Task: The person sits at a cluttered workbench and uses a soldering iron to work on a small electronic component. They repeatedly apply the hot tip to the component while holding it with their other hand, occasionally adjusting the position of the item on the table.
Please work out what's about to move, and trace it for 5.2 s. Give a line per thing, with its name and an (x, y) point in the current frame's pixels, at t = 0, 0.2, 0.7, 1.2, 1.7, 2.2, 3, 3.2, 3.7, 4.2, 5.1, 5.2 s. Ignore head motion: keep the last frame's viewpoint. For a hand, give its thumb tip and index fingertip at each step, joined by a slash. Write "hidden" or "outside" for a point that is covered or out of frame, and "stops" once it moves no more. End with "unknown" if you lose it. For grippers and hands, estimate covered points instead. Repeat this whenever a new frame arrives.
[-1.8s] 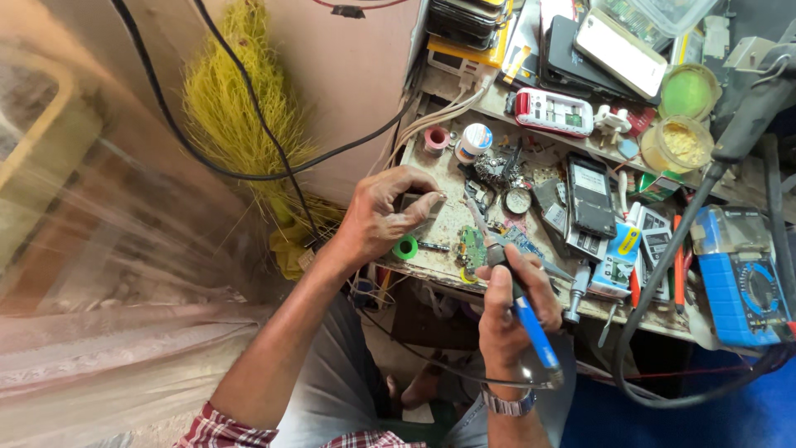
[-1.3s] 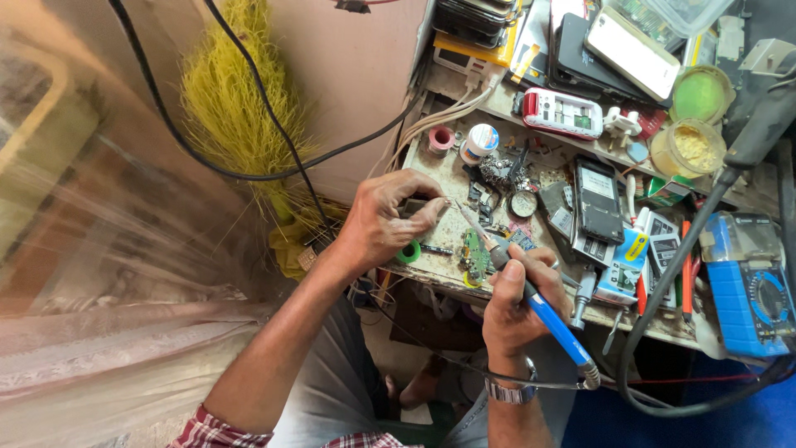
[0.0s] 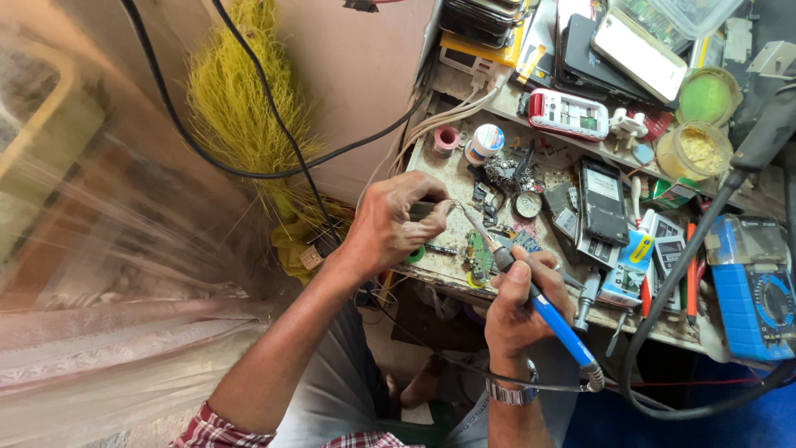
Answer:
blue-handled soldering iron: (527, 289) (525, 288) (523, 287) (527, 287) (525, 287) (523, 286) (526, 286) (526, 286) (539, 283) (505, 244) (488, 221) (489, 220)
right hand: (519, 263)/(517, 251) (516, 264)/(515, 252) (514, 263)/(513, 254) (520, 265)/(518, 250) (517, 263)/(516, 248) (515, 260)/(514, 248) (518, 261)/(516, 248) (516, 261)/(514, 248) (529, 265)/(537, 241) (475, 231)/(489, 212) (451, 212)/(482, 189) (450, 212)/(482, 190)

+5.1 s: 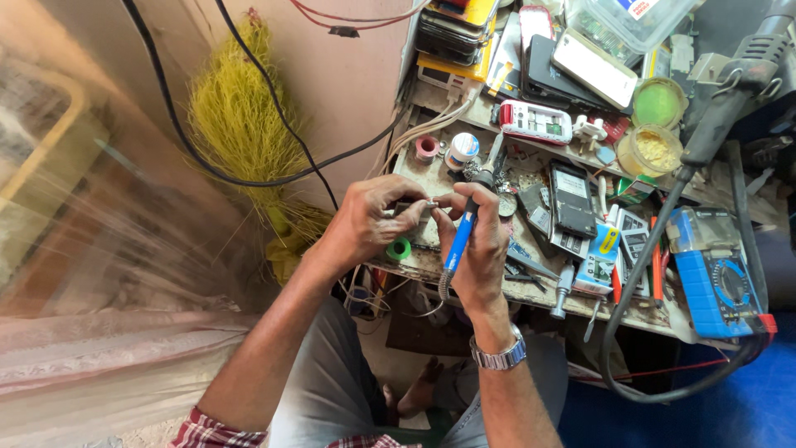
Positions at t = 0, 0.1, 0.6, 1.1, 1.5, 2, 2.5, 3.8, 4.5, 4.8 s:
blue-handled soldering iron: (469, 219) (470, 218) (479, 217) (483, 217) (516, 253) (501, 300) (484, 296) (483, 282) (485, 282) (512, 281)
right hand: (436, 212)/(461, 189) (435, 212)/(462, 190) (442, 207)/(469, 188) (446, 208)/(475, 189) (503, 243)/(516, 208) (489, 284)/(495, 262) (466, 276)/(474, 262) (468, 262)/(478, 247) (470, 265)/(480, 248) (500, 265)/(502, 247)

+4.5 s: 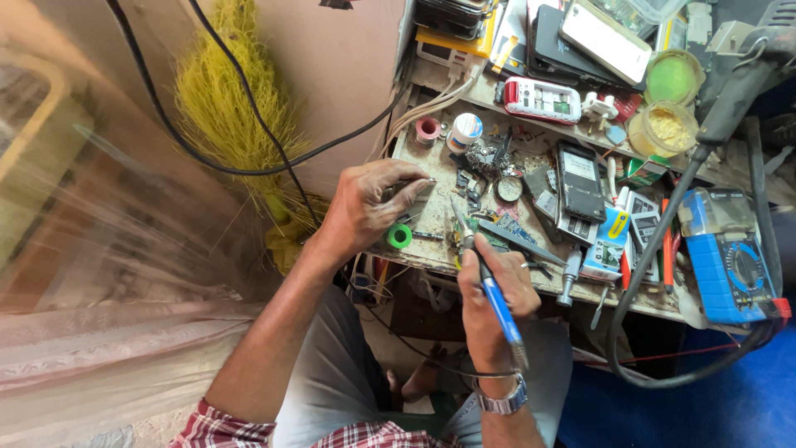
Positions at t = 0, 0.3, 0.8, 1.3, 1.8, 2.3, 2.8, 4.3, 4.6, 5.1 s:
blue-handled soldering iron: (484, 271) (512, 270) (504, 262) (501, 259) (498, 261) (495, 261) (492, 262) stops
right hand: (469, 253)/(478, 236) (499, 254)/(501, 234) (493, 242)/(494, 224) (488, 241)/(490, 222) (483, 243)/(488, 225) (479, 242)/(484, 223) (477, 242)/(482, 223) stops

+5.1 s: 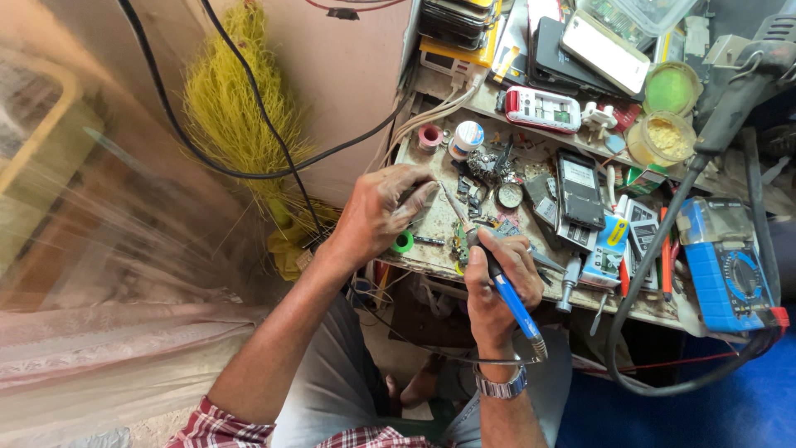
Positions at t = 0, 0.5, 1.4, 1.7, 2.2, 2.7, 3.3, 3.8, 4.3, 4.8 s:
blue-handled soldering iron: (493, 269) (492, 268) (485, 237) (460, 213) (459, 211) (460, 212) (518, 267) (473, 202) stops
right hand: (477, 249)/(483, 229) (476, 248)/(482, 227) (461, 220)/(472, 194) (436, 202)/(457, 188) (437, 198)/(457, 188) (436, 199)/(457, 191) (504, 262)/(516, 236) (437, 198)/(465, 175) stops

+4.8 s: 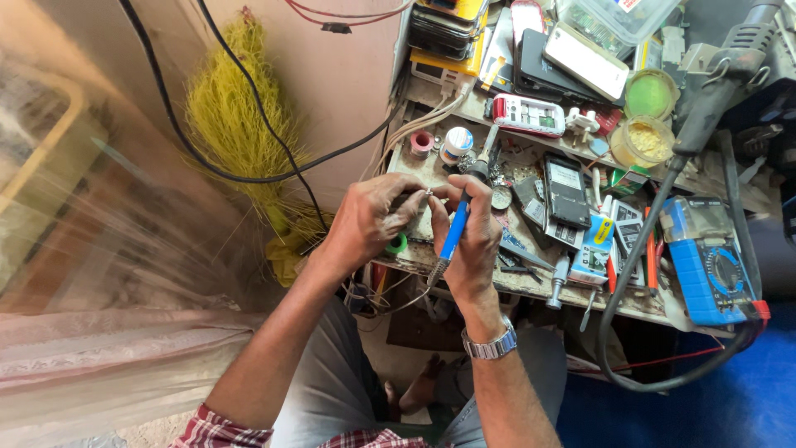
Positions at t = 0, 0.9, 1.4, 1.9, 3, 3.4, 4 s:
blue-handled soldering iron: (464, 204) (489, 231) (479, 289) (470, 286) (474, 285) stops
right hand: (431, 200)/(456, 181) (467, 213)/(484, 197) (470, 274)/(481, 255) (458, 271)/(468, 254) (462, 269)/(470, 252) stops

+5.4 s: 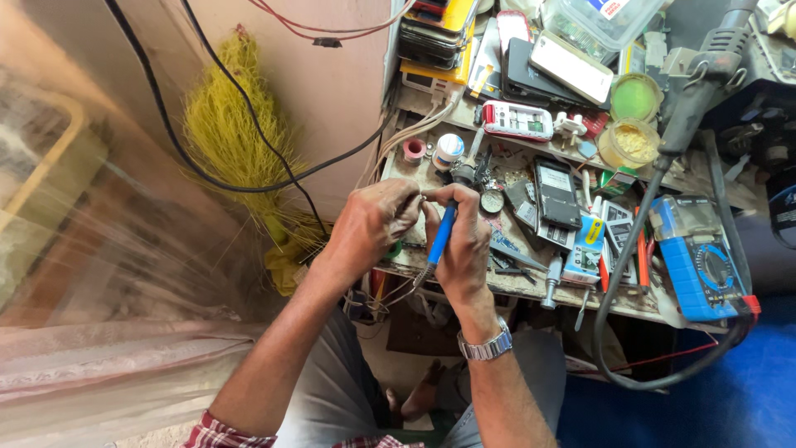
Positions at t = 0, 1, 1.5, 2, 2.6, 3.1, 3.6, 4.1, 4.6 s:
blue-handled soldering iron: (451, 209) (453, 209) (453, 210) (453, 210) (490, 254) (470, 286) stops
right hand: (425, 206)/(445, 192) (427, 206)/(448, 193) (426, 206)/(448, 192) (426, 206)/(448, 192) (483, 264)/(496, 225) (460, 280)/(466, 255) (457, 278)/(465, 252) (456, 277)/(461, 251) (453, 277)/(457, 251)

